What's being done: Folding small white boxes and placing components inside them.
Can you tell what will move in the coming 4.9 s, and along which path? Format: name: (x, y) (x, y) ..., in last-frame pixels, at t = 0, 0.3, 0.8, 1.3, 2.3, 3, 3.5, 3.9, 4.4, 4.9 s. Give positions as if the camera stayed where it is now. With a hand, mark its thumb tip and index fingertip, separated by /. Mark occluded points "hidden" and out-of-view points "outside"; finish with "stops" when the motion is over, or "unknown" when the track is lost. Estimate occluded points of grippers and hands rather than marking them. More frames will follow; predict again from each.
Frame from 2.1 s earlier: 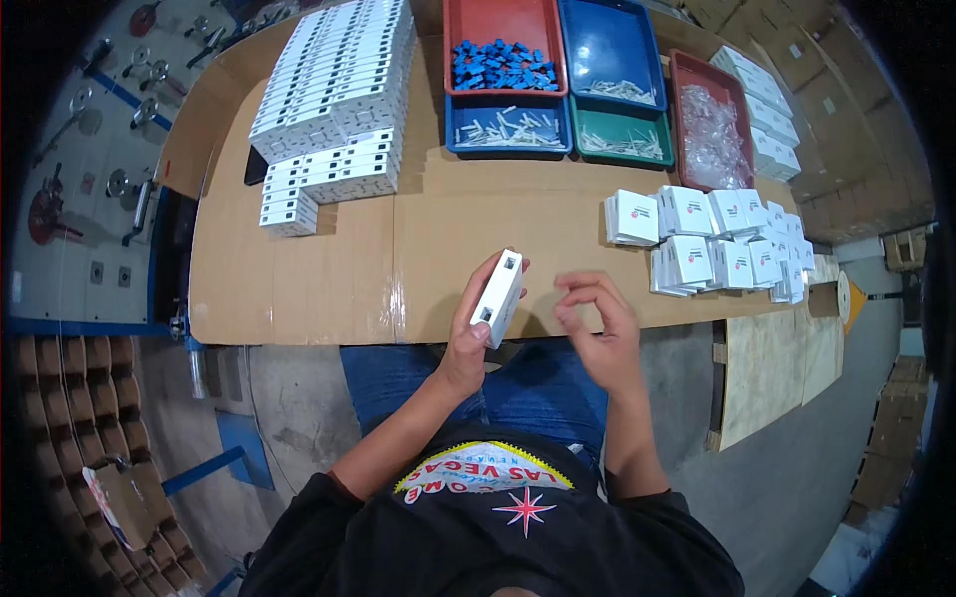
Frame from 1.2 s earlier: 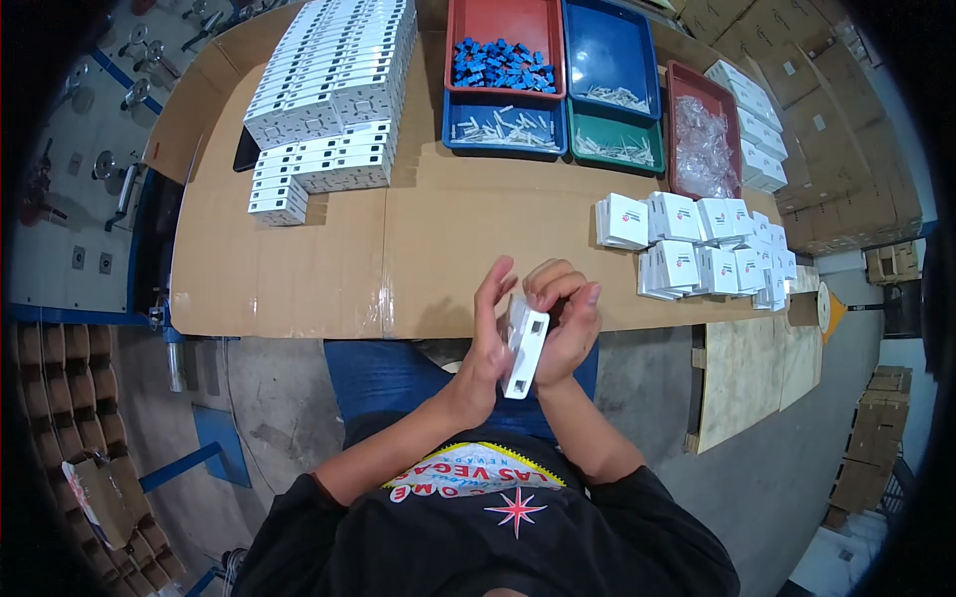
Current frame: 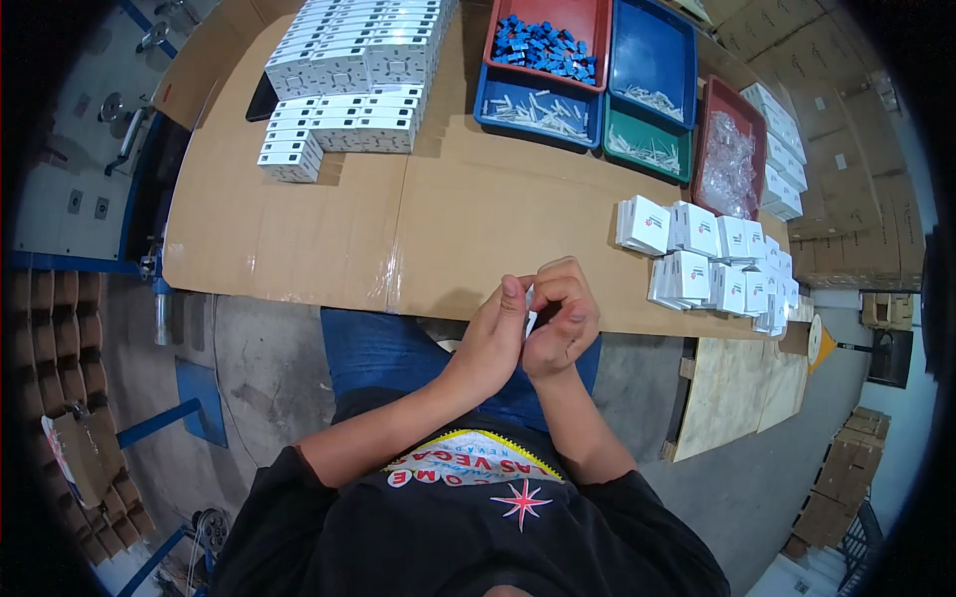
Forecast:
white plastic box base: (529, 310) (521, 319) (510, 329) (504, 323) (491, 304) (463, 291) (449, 294) (454, 302) (465, 309) (470, 318)
left hand: (512, 276)/(540, 297) (505, 278)/(536, 311) (492, 282)/(506, 331) (479, 281)/(519, 325) (478, 288)/(508, 255) (437, 348)/(458, 221) (400, 312)/(455, 248) (411, 317)/(460, 260) (440, 326)/(474, 272) (451, 336)/(477, 288)
right hand: (581, 305)/(535, 304) (551, 306)/(526, 307) (525, 302)/(512, 312) (510, 304)/(508, 311) (516, 298)/(514, 259) (474, 328)/(476, 263) (450, 336)/(462, 265) (448, 345)/(461, 267) (453, 343)/(461, 275) (448, 343)/(450, 290)

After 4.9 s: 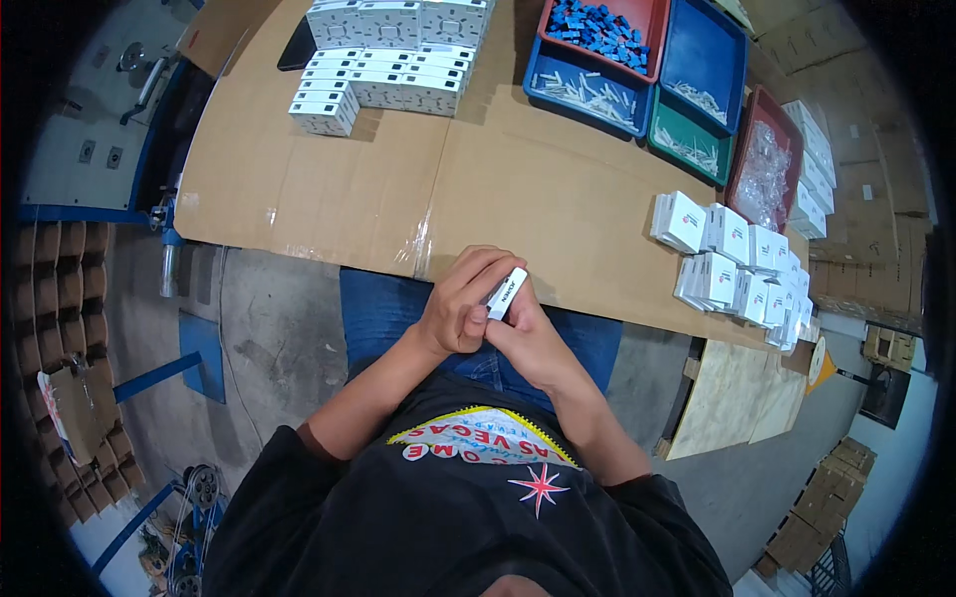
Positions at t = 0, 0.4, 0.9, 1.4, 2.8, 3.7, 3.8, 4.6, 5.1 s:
white plastic box base: (505, 293) (492, 279) (495, 293) (510, 303) (501, 265) (495, 289) (488, 279) (499, 263) (493, 262)
white square box lid: hidden hidden (505, 290) (522, 304) (512, 266) (506, 293) (500, 281) (512, 267) (510, 271)
left hand: (490, 310)/(516, 262) (455, 283)/(510, 240) (462, 227)/(506, 223) (495, 258)/(529, 259) (491, 242)/(506, 210) (502, 343)/(502, 238) (448, 309)/(500, 230) (506, 266)/(494, 218) (503, 275)/(491, 219)
right hand: (478, 316)/(485, 261) (487, 336)/(502, 246) (488, 313)/(501, 251) (529, 257)/(525, 259) (507, 298)/(527, 227) (497, 290)/(509, 251) (491, 291)/(517, 242) (506, 293)/(511, 238) (510, 298)/(508, 243)

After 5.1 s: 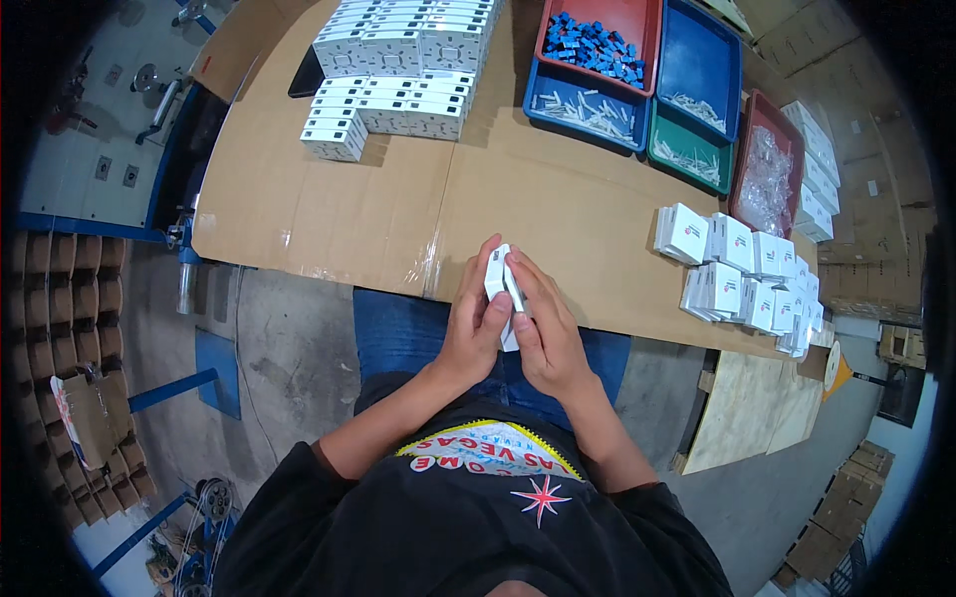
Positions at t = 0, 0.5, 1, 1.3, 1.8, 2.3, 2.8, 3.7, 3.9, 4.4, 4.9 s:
white plastic box base: (497, 281) (508, 297) (497, 301) (494, 312) (505, 312) (507, 287) (512, 316) (502, 329) (489, 304) (493, 301) (508, 303)
white square box lid: (514, 290) (521, 297) (507, 302) (506, 310) (516, 309) (519, 287) (523, 317) (512, 330) (502, 305) (511, 303) (518, 301)
left hand: (507, 293)/(496, 240) (509, 346)/(501, 235) (478, 348)/(497, 250) (477, 355)/(491, 258) (502, 343)/(503, 268) (529, 310)/(484, 229) (542, 370)/(519, 250) (530, 379)/(507, 280) (504, 339)/(490, 261) (463, 243)/(525, 267) (484, 256)/(531, 273)
right hand: (514, 315)/(511, 262) (499, 335)/(529, 246) (487, 338)/(513, 260) (492, 335)/(506, 265) (513, 326)/(516, 262) (535, 310)/(523, 267) (519, 303)/(520, 252) (519, 303)/(505, 272) (517, 296)/(511, 266) (493, 348)/(492, 282) (502, 342)/(504, 282)

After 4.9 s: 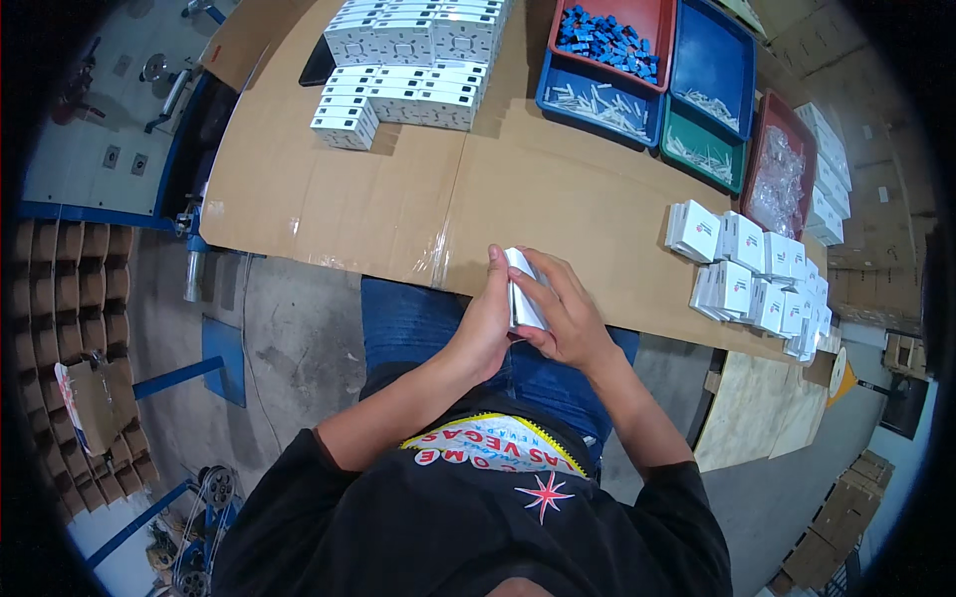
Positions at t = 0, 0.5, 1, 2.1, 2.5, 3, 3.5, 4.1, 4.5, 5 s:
white plastic box base: (515, 294) (518, 279) (520, 232) (522, 225) stops
white square box lid: (526, 293) (608, 258) (587, 240) (590, 235) (590, 235) (588, 234) (598, 227) stops
small clear plastic bag: hidden hidden hidden hidden hidden hidden hidden hidden (791, 205) (654, 253)
left hand: (492, 246)/(539, 265) (493, 237)/(543, 250) (524, 250)/(495, 204) (502, 255)/(506, 191) (503, 254)/(507, 193) (507, 257)/(508, 192) (513, 262)/(501, 196) (501, 250)/(486, 192) (508, 243)/(502, 200) (655, 236)/(661, 229)
right hand: (508, 334)/(512, 272) (631, 264)/(605, 219) (618, 248)/(613, 238) (632, 250)/(627, 252) (653, 249)/(647, 266) (577, 267)/(609, 232) (611, 251)/(633, 240) (762, 189)/(761, 180) (785, 202)/(785, 198) (666, 272)/(662, 264)

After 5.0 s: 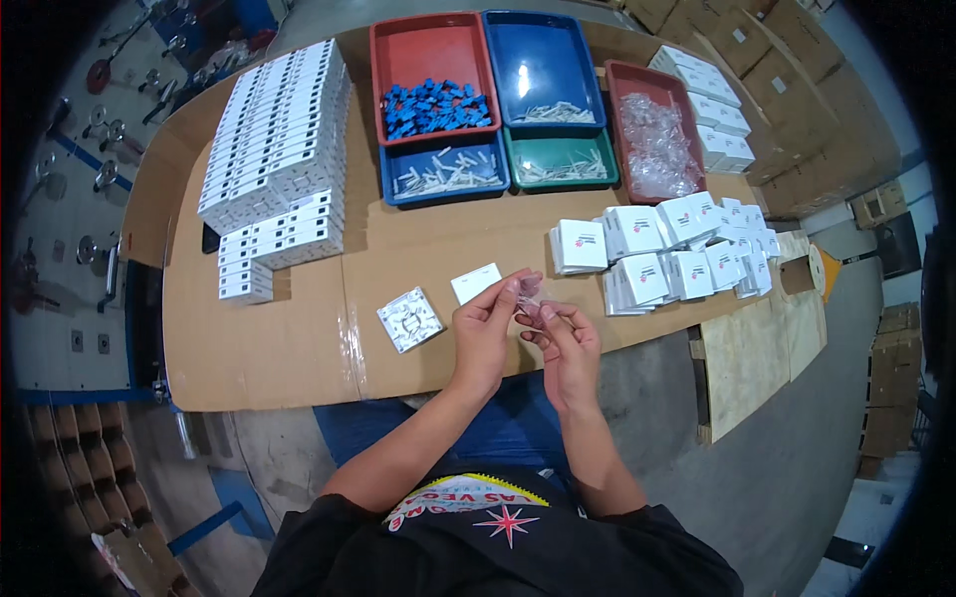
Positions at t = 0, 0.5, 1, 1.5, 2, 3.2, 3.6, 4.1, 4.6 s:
small clear plastic bag: (529, 298) (479, 341) (482, 337) (454, 365) (452, 366) (438, 351) (442, 356) (443, 372) (448, 360)
small white plastic tube: hidden hidden hidden hidden (532, 168) (459, 334) (452, 351) (442, 380) (447, 369)
left hand: (519, 286)/(527, 272) (484, 333)/(471, 323) (478, 342)/(476, 323) (466, 361)/(465, 357) (449, 355)/(462, 361) (452, 354)/(450, 339) (448, 361)/(452, 347) (439, 355)/(456, 347) (437, 358)/(438, 341)
right hand: (548, 310)/(544, 303) (494, 332)/(489, 319) (501, 324)/(497, 314) (582, 171)/(580, 166) (539, 172)/(539, 166) (474, 334)/(472, 322) (465, 352)/(462, 341) (458, 377)/(456, 363) (467, 365)/(469, 355)

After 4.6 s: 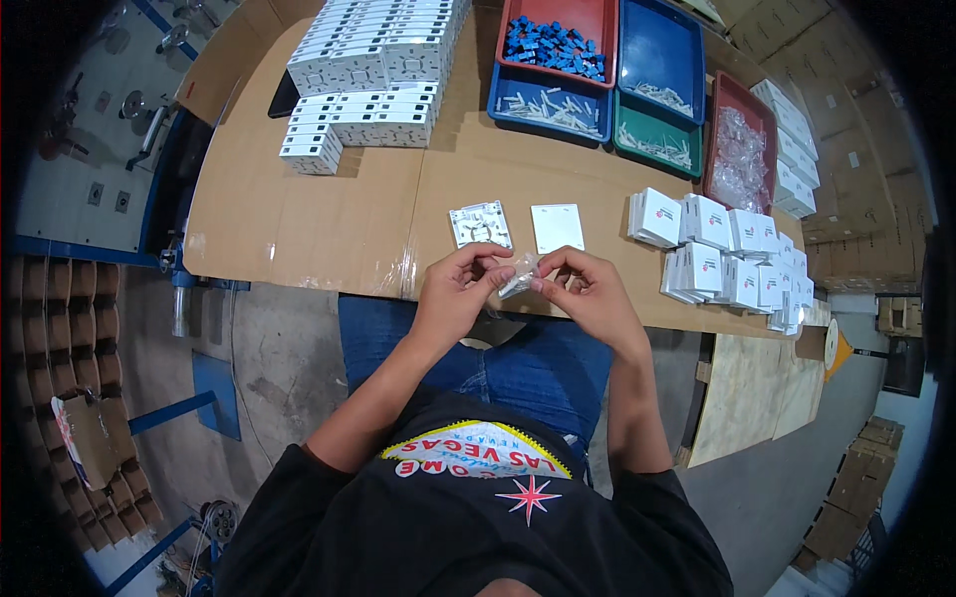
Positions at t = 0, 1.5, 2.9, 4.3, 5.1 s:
small clear plastic bag: (517, 276) (449, 247) (439, 240) (463, 266) (462, 254)
small white plastic tube: hidden hidden (584, 114) (483, 254) hidden
left hand: (506, 271)/(510, 255) (470, 255)/(457, 224) (456, 246)/(436, 219) (482, 274)/(473, 241) (474, 265)/(467, 229)
right hand: (536, 286)/(540, 277) (562, 164)/(562, 156) (581, 110)/(589, 113) (482, 257)/(483, 249) (479, 255)/(475, 249)

